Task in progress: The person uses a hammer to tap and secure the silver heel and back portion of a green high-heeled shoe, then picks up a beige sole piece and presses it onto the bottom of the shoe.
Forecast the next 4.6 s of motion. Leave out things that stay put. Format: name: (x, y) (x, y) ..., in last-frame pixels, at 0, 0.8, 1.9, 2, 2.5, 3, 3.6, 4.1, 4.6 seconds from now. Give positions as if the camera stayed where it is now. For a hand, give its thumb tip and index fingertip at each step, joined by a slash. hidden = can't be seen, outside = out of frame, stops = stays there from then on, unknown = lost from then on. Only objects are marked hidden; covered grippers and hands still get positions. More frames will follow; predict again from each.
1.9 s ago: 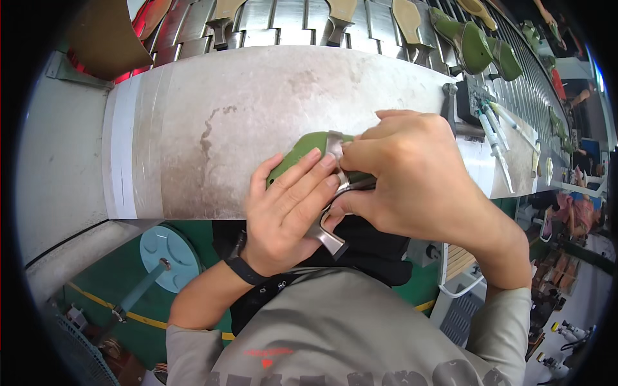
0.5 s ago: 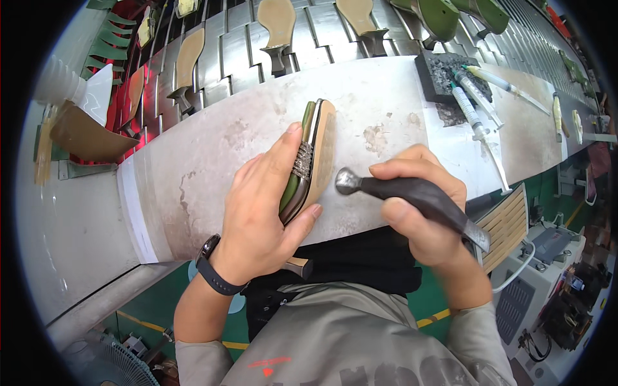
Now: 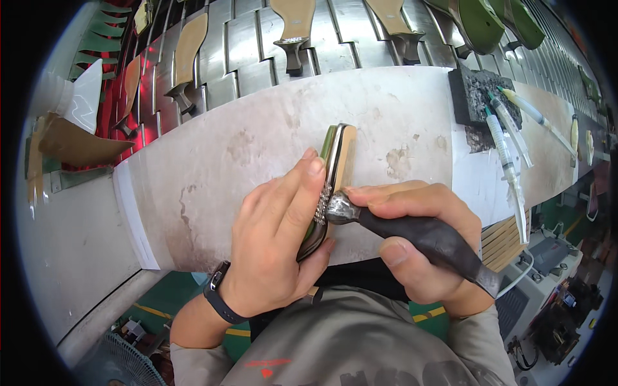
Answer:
green high-heeled shoe with silver straps: (321, 198) (318, 215) (298, 227) (300, 226) (324, 205) (329, 199) (316, 207) (324, 199) (315, 206)
dark cobbler's hammer: (420, 234) (389, 261) (301, 329) (302, 328) (394, 250) (383, 182) (370, 278) (332, 276) (484, 315)
left hand: (317, 236)/(322, 154) (316, 235)/(308, 153) (289, 249)/(286, 189) (293, 249)/(288, 187) (339, 226)/(308, 129) (333, 235)/(310, 138) (321, 231)/(302, 136) (321, 236)/(300, 143) (321, 232)/(293, 139)
right hand: (372, 245)/(377, 201) (368, 247)/(367, 206) (311, 307)/(312, 284) (309, 312)/(306, 290) (396, 235)/(389, 197) (360, 226)/(360, 186) (370, 279)/(375, 234) (336, 287)/(338, 243) (492, 368)/(501, 258)

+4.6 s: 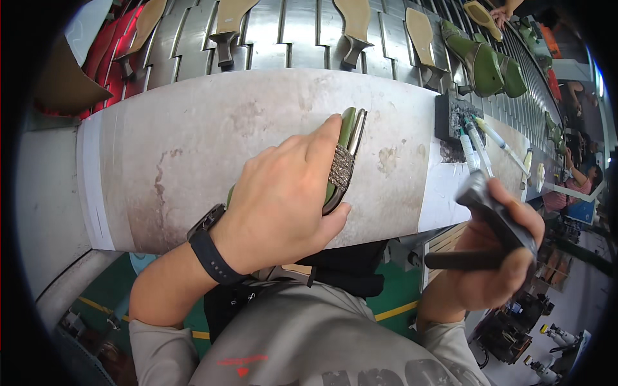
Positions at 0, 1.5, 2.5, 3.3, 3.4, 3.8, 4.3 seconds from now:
green high-heeled shoe with silver straps: (338, 176) (305, 232) (233, 236) (233, 201) stops
dark cobbler's hammer: (500, 227) (428, 173) (374, 330) (346, 289) (347, 288) (336, 333) (323, 354)
left hand: (333, 203)/(336, 112) (352, 255)/(413, 56) (312, 291)/(249, 290) (266, 257)/(259, 251) (266, 256)/(259, 251) (268, 258)/(261, 249) (278, 257)/(253, 241)
right hand: (516, 256)/(499, 198) (407, 151)/(396, 135) (338, 333)/(327, 307) (316, 296)/(305, 268) (313, 296)/(299, 268) (300, 320)/(289, 302) (287, 339)/(278, 322)

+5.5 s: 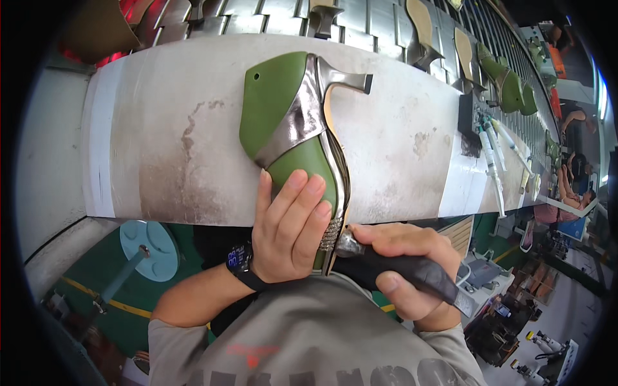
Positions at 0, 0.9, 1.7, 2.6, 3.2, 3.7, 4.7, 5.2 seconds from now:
green high-heeled shoe with silver straps: (299, 150) (298, 163) (292, 157) (243, 121) outside outside stops
dark cobbler's hammer: (408, 270) (415, 151) (407, 139) (393, 132) (398, 142) stops
beige sole with silver heel: (464, 57) (464, 57) (464, 57) (464, 57) (464, 57) (463, 26) outside (535, 27)
left hand: (322, 220)/(326, 200) (332, 250)/(336, 232) (323, 236)/(326, 218) (222, 222)/(192, 164) (218, 156)/(208, 128) (229, 175)/(224, 152) (198, 188)/(197, 179) (208, 178)/(194, 149)
right hand: (370, 274)/(377, 243) (386, 163)/(375, 141) (367, 136)/(359, 119) (404, 148)/(406, 108) outside (423, 37)/(427, 26) outside (490, 31)/(486, 36)

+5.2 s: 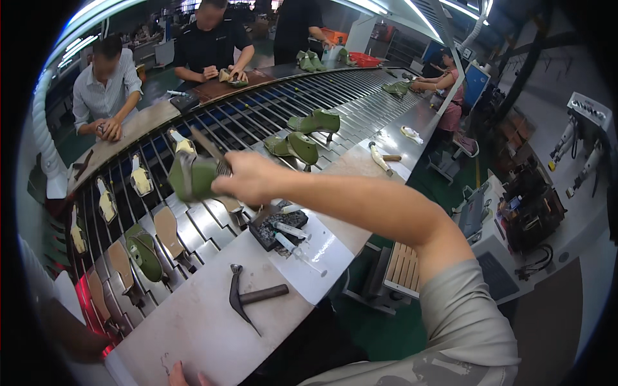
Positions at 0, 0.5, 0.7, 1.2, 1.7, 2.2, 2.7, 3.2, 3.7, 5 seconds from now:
beige sole with silver heel: (214, 154) (199, 340) (217, 299) (190, 322) (187, 329) (273, 356) outside outside outside outside
green lasted shoe upper with glued bottom: (195, 177) outside (157, 382) (178, 378) (179, 385) (170, 381) outside outside outside outside
left hand: (202, 372)/(185, 364) (181, 383)/(154, 377) (168, 385)/(144, 371) (176, 384)/(157, 362) outside/(157, 373) (155, 380)/(148, 360) (159, 376)/(133, 347) outside/(153, 378) outside outside/(159, 375)
right hand: (217, 186)/(230, 174) (194, 333)/(193, 336) (210, 299)/(210, 302) (207, 329)/(210, 330) (213, 346)/(217, 339) (309, 356)/(294, 351) outside outside outside outside

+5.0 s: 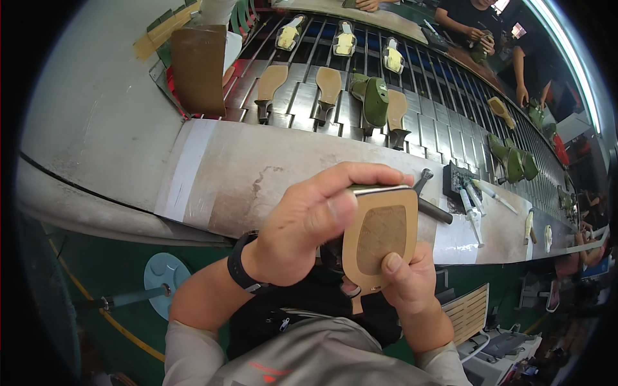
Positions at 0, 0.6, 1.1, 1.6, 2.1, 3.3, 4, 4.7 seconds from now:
beige sole with silver heel: (379, 243) (391, 207) (388, 204) (336, 268) (294, 269) (240, 221) (251, 211) (307, 236)
green lasted shoe upper with glued bottom: (346, 227) (348, 215) (345, 211) (321, 229) (305, 228) (264, 202) (277, 192) (303, 228)
left hand: (353, 200)/(390, 175) (365, 140)/(395, 132) (363, 169)/(383, 125) (305, 228)/(315, 214) (303, 234)/(270, 210) (228, 161)/(216, 156) (241, 144)/(228, 136) (238, 152)/(282, 162)
right hand: (386, 254)/(357, 256) (407, 206)/(369, 207) (399, 206)/(367, 205) (337, 280)/(326, 288) (284, 296)/(300, 295) (268, 248)/(289, 241) (280, 227)/(311, 213) (359, 266)/(365, 239)

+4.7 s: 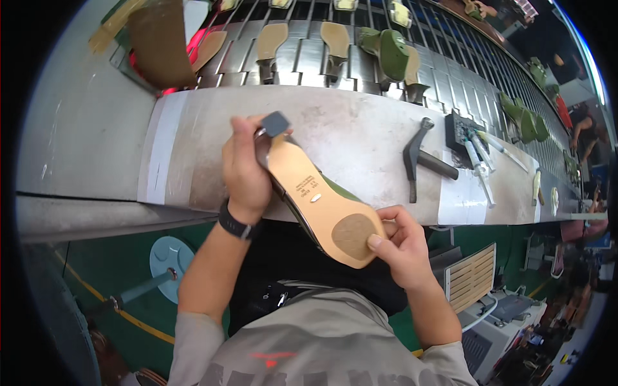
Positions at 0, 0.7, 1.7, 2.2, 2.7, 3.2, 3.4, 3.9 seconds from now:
beige sole with silver heel: (319, 201) (311, 215) (313, 188) (326, 185) (325, 183) (327, 188) (321, 187) (326, 191)
green lasted shoe upper with glued bottom: (314, 193) (289, 191) (290, 186) (304, 189) (306, 188) (308, 192) (301, 191) (306, 191)
left hand: (234, 119)/(284, 124) (248, 128)/(312, 140) (268, 77)/(320, 108) (294, 77)/(324, 105) (295, 72)/(328, 101) (301, 71)/(328, 99) (296, 73)/(325, 98) (306, 75)/(321, 100)
right hand: (376, 228)/(379, 199) (322, 192)/(323, 167) (308, 138)/(303, 118) (317, 144)/(338, 149) (311, 147)/(337, 148) (314, 157)/(349, 169) (314, 170)/(341, 173) (301, 156)/(337, 159)

